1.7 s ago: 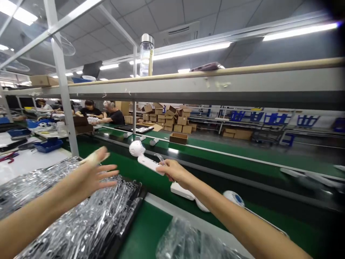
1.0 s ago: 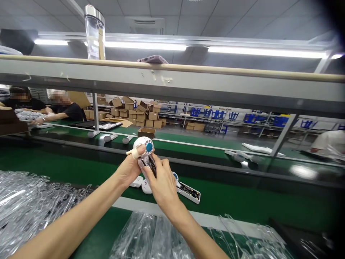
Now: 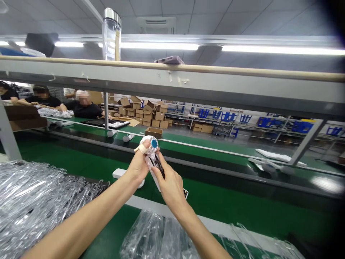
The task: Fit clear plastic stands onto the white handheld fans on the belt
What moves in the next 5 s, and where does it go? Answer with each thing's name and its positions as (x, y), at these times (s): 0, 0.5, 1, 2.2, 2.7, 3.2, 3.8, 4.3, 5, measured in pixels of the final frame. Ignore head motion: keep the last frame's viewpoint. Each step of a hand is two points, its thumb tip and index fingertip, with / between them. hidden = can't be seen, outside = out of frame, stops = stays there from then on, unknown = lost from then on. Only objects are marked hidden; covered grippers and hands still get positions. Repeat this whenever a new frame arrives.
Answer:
white handheld fan: (153, 153) (156, 149) (157, 154) (150, 169) stops
white handheld fan: (185, 194) (185, 194) (185, 194) (132, 181) outside outside stops
white handheld fan: (122, 175) (122, 175) (122, 175) (115, 150) (145, 145) (160, 167) (235, 204) hidden outside
clear plastic stand: (156, 164) (160, 159) (165, 165) hidden hidden hidden hidden hidden hidden
clear plastic stand: hidden hidden hidden hidden hidden outside (189, 180) (203, 184) (223, 194)
left hand: (150, 140)/(154, 143) (152, 135)/(159, 139) (165, 146)/(164, 151) (117, 151)/(116, 143) (135, 118)/(143, 124) (146, 127)/(156, 136) (179, 143)/(177, 148) (205, 157)/(201, 156) (230, 181)/(218, 170)
right hand: (155, 167)/(159, 152) (162, 164)/(167, 148) (174, 158)/(171, 154) (138, 195)/(142, 191) outside outside (188, 186)/(192, 168) (203, 192)/(206, 170) (236, 177)/(211, 184)

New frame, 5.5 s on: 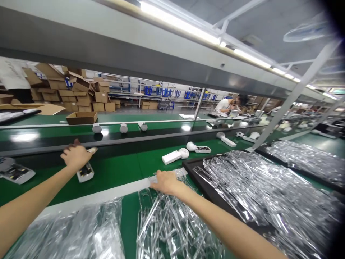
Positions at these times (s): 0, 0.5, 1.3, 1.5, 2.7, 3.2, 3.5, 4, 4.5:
white handheld fan: (84, 169) (21, 180) (21, 180) (21, 180) hidden hidden hidden hidden hidden
white handheld fan: (175, 155) (169, 154) (150, 147) (135, 149) (137, 144) (116, 152) stops
white handheld fan: (198, 148) (198, 148) (198, 148) (198, 148) (159, 154) (159, 156) (155, 158) (153, 153) (154, 157)
clear plastic stand: (85, 173) (74, 175) (23, 187) (23, 187) hidden hidden hidden hidden hidden
clear plastic stand: (153, 183) (159, 182) (150, 152) (141, 151) (143, 156) (112, 158) stops
clear plastic stand: hidden hidden hidden hidden hidden (182, 176) (185, 173) (188, 172) (161, 159)
left hand: (104, 146)/(95, 146) (187, 162)/(184, 150) (139, 124)/(139, 125) (136, 126)/(137, 123) (141, 142)/(138, 143) unknown
right hand: (153, 185)/(158, 179) (167, 191)/(156, 183) (149, 153)/(152, 142) (141, 152)/(144, 139) (164, 150)/(163, 159) (184, 179)/(184, 178) (188, 174)/(188, 178) (194, 173)/(189, 172) (163, 159)/(164, 146)

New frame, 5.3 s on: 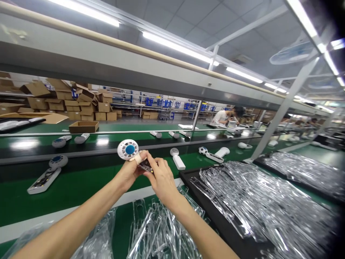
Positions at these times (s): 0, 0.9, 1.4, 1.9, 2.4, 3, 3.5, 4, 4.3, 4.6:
white handheld fan: (137, 157) (120, 162) (100, 163) (100, 163) (100, 163) (100, 163) (100, 163) (100, 163) hidden hidden
white handheld fan: (177, 159) (177, 159) (163, 158) (184, 130) hidden hidden (173, 152) (130, 163) (34, 175) (34, 175)
white handheld fan: (210, 155) (210, 155) (210, 155) (210, 155) (210, 155) (210, 155) (210, 155) (210, 155) (210, 155) (166, 158)
clear plastic stand: (146, 166) (120, 168) (99, 168) (99, 168) (99, 168) (99, 168) (99, 168) hidden hidden hidden
clear plastic stand: hidden (191, 188) (190, 169) (181, 150) (142, 149) (134, 152) (175, 159) (131, 168) (32, 182) (32, 182)
left hand: (148, 151)/(147, 154) (130, 154)/(121, 153) (167, 156)/(160, 150) (150, 140)/(151, 139) (134, 132)/(141, 132) (147, 139)/(151, 144) (162, 149)/(158, 149) (129, 155)/(121, 154) (156, 153)/(150, 157) (160, 155)/(157, 156)
right hand: (147, 171)/(146, 152) (188, 201)/(186, 193) (191, 181)/(186, 180) (165, 161)/(164, 158) (139, 156)/(148, 142) (145, 159)/(149, 143) (172, 149)/(162, 158) (181, 195)/(182, 197) (179, 193)/(179, 198) (182, 214)/(180, 210)

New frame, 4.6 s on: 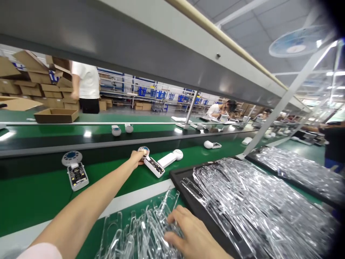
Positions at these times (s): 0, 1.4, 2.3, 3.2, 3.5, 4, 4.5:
white handheld fan: (151, 162) hidden hidden (37, 171) outside stops
white handheld fan: (171, 158) (171, 158) (171, 158) (171, 158) (98, 175) (64, 173) hidden
clear plastic stand: (170, 216) hidden hidden (32, 187) outside stops
clear plastic stand: hidden hidden hidden hidden (153, 228) (93, 194) (39, 214)
left hand: (148, 152)/(144, 153) (115, 138)/(111, 133) (101, 143)/(108, 146) (82, 150)/(71, 153) (119, 175)/(116, 157) (101, 134)/(113, 134) (95, 137)/(111, 135)
right hand: (170, 233)/(167, 226) (132, 179)/(130, 198) (105, 175)/(111, 150) (143, 223)/(151, 217) (155, 231)/(156, 209) (126, 181)/(132, 157) (108, 187)/(122, 155)

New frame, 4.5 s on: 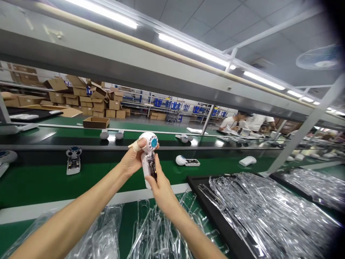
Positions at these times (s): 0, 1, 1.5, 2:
white handheld fan: (149, 157) (133, 161) (130, 161) (130, 161)
white handheld fan: (187, 161) (187, 161) (187, 161) (171, 161)
clear plastic stand: (152, 165) (137, 166) (132, 167) (132, 167)
right hand: (150, 175)/(157, 155) outside unknown

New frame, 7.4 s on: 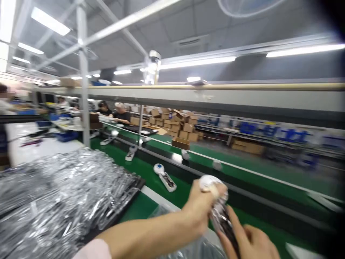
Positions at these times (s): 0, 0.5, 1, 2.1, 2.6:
white handheld fan: (218, 205) (201, 187) (222, 195) (198, 179) (196, 177)
white handheld fan: hidden hidden hidden (243, 217) (221, 206)
clear plastic stand: (223, 219) (233, 221) (247, 223) hidden hidden
left hand: (225, 188)/(210, 183) (237, 192)/(210, 173) (259, 206)/(240, 201) (203, 176)/(192, 169) (257, 232)/(253, 216)

